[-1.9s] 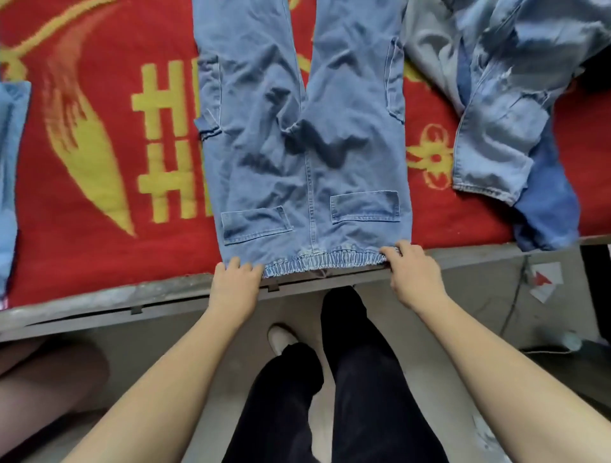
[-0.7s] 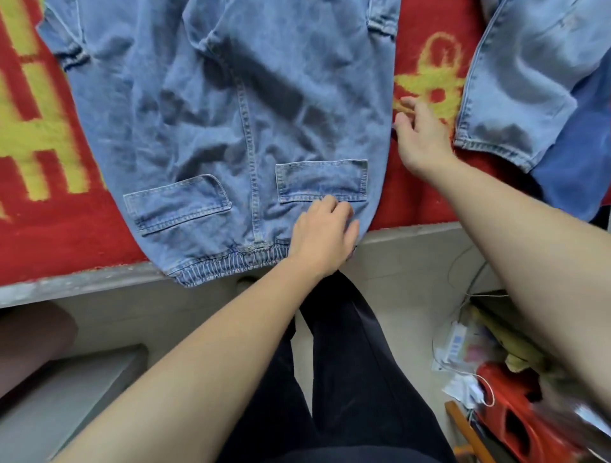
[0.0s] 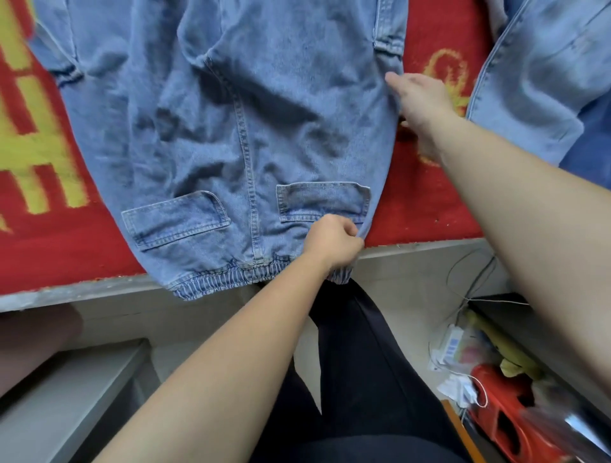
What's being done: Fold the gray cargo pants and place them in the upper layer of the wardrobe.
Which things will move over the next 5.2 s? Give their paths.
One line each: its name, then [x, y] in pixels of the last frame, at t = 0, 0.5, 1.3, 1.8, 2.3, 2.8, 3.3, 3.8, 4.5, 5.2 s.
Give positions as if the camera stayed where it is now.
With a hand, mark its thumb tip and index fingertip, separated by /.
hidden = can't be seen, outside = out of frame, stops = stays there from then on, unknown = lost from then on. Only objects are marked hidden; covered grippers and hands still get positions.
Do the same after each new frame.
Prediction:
gray-blue denim cargo pants: [239, 119] [170, 107] [136, 148] [167, 168] [170, 149] [176, 94] [163, 40] [177, 8] outside [203, 13]
left hand: [353, 244]/[354, 248] [236, 255]/[239, 248] [149, 263]/[154, 259] [162, 274]/[162, 250] [119, 246]/[90, 216] [143, 129]/[139, 84] [132, 116]/[142, 79] outside outside outside
right hand: [385, 78]/[376, 89] [239, 14]/[231, 15] [124, 135]/[129, 114] [242, 213]/[238, 247] [244, 194]/[267, 161] [222, 128]/[215, 89] [226, 123]/[208, 86] outside outside outside

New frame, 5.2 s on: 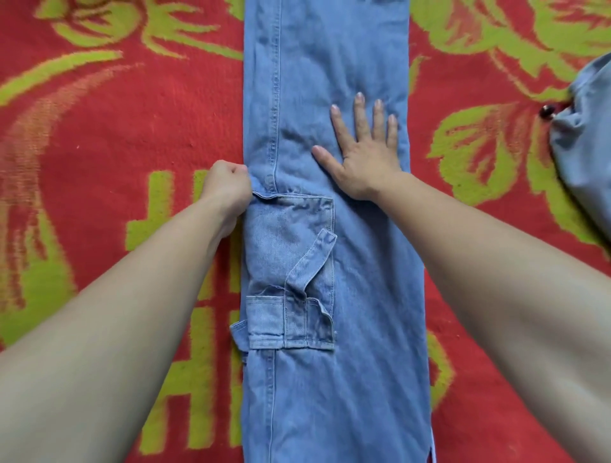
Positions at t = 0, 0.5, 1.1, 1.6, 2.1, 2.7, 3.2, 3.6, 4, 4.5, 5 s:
gray-blue denim cargo pants: [332, 224] [336, 262] [336, 262] [329, 289] [326, 340] [326, 350] [334, 346] [333, 347] [329, 350] [345, 404] [348, 362]
left hand: [242, 171]/[252, 181] [310, 315]/[302, 273] [312, 306]/[293, 260] outside outside outside outside outside outside outside outside
right hand: [319, 149]/[338, 108] [347, 338]/[363, 292] [346, 339]/[372, 293] outside outside outside outside outside outside outside outside

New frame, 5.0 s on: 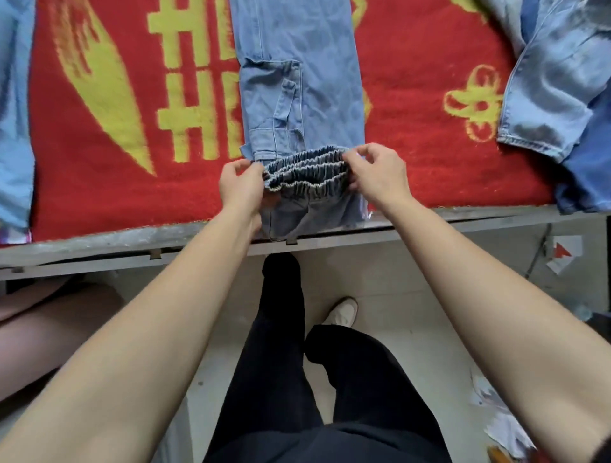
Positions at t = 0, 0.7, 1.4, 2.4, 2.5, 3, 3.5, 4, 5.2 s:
gray-blue denim cargo pants: [304, 115] [301, 103] [296, 93] [300, 101] [301, 90] [307, 85] [299, 62] [297, 72] [297, 74]
left hand: [260, 170]/[253, 163] [286, 120]/[271, 125] [276, 99]/[259, 105] [266, 187]/[285, 149] [258, 181]/[283, 146] [262, 199]/[295, 189] [246, 72]/[241, 56] [285, 87]/[275, 66] [280, 171]/[288, 123]
right hand: [344, 152]/[343, 159] [370, 127]/[366, 143] [312, 125]/[321, 98] [346, 185]/[335, 145] [345, 178]/[335, 141] [373, 189]/[373, 188] [348, 47]/[350, 28] [320, 82]/[323, 58] [335, 152]/[316, 124]

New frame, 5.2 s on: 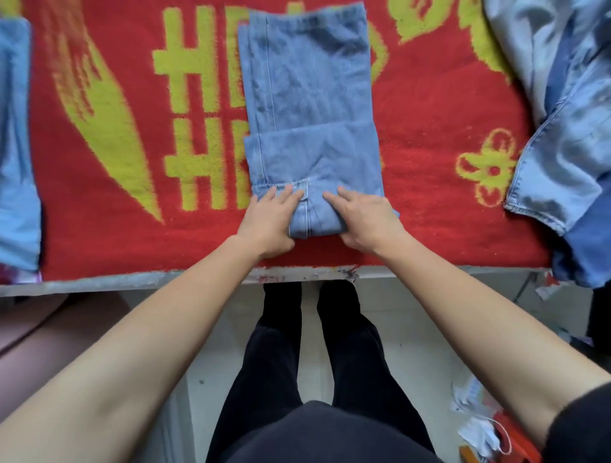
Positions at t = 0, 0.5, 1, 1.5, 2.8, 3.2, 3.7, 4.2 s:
gray-blue denim cargo pants: [311, 138] [311, 154] [306, 137] [307, 135] [324, 162] [318, 164] [128, 88] outside
left hand: [289, 240]/[299, 188] [261, 147]/[259, 126] [281, 148]/[261, 117] [281, 153]/[259, 117] [311, 151]/[297, 140] [254, 112]/[278, 133] unknown
right hand: [345, 226]/[327, 193] [335, 125]/[331, 102] [320, 150]/[333, 116] [321, 159]/[340, 120] [352, 168]/[361, 160] [396, 123]/[368, 117] unknown

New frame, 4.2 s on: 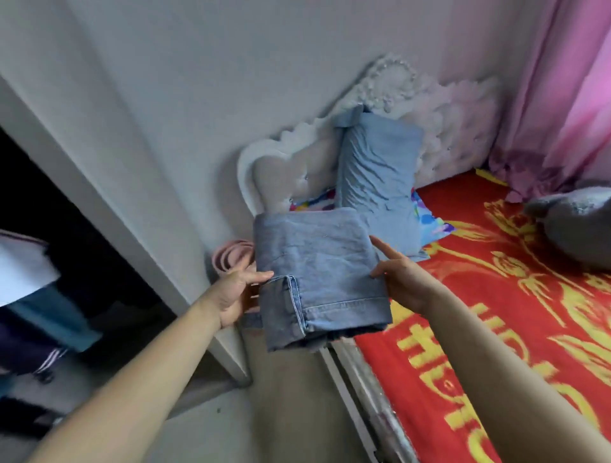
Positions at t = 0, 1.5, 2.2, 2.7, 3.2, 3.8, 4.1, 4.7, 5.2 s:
gray-blue denim cargo pants: [320, 277] outside outside outside outside outside outside outside hidden
left hand: [277, 280]/[275, 247] outside outside outside outside outside outside outside [228, 388]/[245, 292]
right hand: [375, 279]/[363, 240] outside outside outside outside outside outside outside unknown

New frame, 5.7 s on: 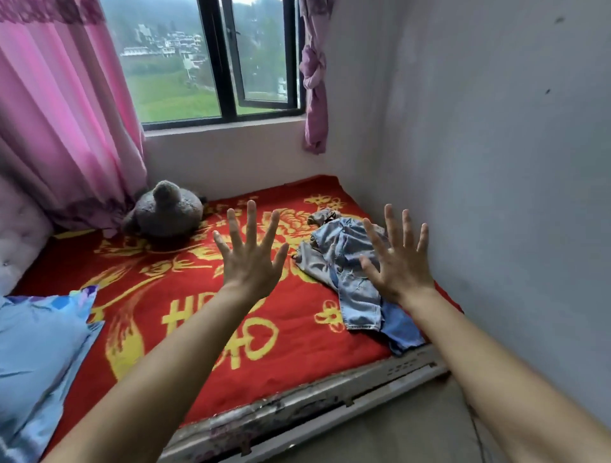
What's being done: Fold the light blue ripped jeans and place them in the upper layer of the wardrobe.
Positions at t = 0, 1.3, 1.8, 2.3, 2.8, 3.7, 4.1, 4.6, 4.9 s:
light blue ripped jeans: [351, 263] [361, 278] [345, 293] [339, 289] [324, 302] [322, 299] [323, 300] [312, 279] [296, 253]
left hand: [286, 244]/[271, 210] [346, 295]/[343, 304] [298, 321]/[297, 324] [302, 313]/[303, 309] [317, 296]/[309, 293] [337, 286]/[321, 293] [313, 294]/[314, 288] [291, 254]/[295, 248] [279, 218]/[277, 216]
right hand: [361, 255]/[368, 218] [369, 313]/[369, 302] [354, 303]/[358, 305] [356, 267]/[359, 270] [328, 322]/[332, 327] [335, 312]/[339, 309] [346, 292]/[343, 291] [335, 267]/[331, 257] [319, 263]/[319, 229]

